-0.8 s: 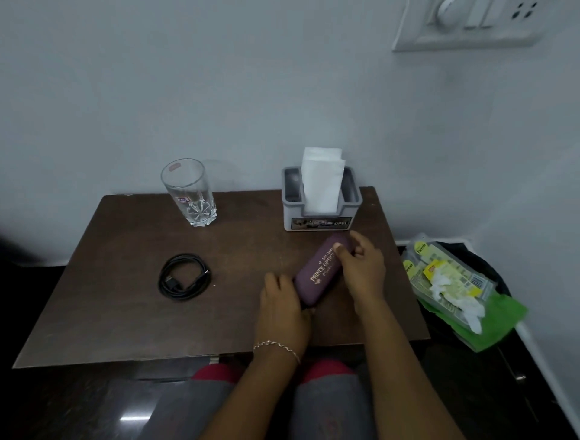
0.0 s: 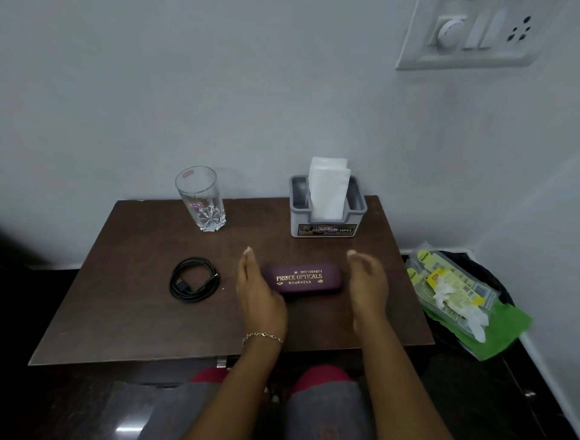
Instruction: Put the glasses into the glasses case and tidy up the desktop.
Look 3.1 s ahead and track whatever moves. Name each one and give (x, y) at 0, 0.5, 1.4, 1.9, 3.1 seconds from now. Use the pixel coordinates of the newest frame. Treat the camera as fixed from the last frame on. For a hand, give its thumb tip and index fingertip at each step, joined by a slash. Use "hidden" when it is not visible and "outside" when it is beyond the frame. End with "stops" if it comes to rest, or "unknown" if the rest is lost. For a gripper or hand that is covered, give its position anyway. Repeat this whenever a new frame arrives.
gray tissue holder with white napkins: (327, 208) (325, 205) (291, 208) stops
coiled black cable: (195, 279) (195, 279) (195, 279) (195, 279) (204, 271)
left hand: (257, 296)/(247, 248) (278, 237)/(291, 204) (269, 302)/(264, 263) (267, 296)/(264, 248) (222, 287)/(178, 250)
right hand: (351, 252)/(355, 252) (348, 242)/(350, 210) (316, 295)/(326, 258) (316, 291)/(326, 254) (315, 286)/(334, 244)

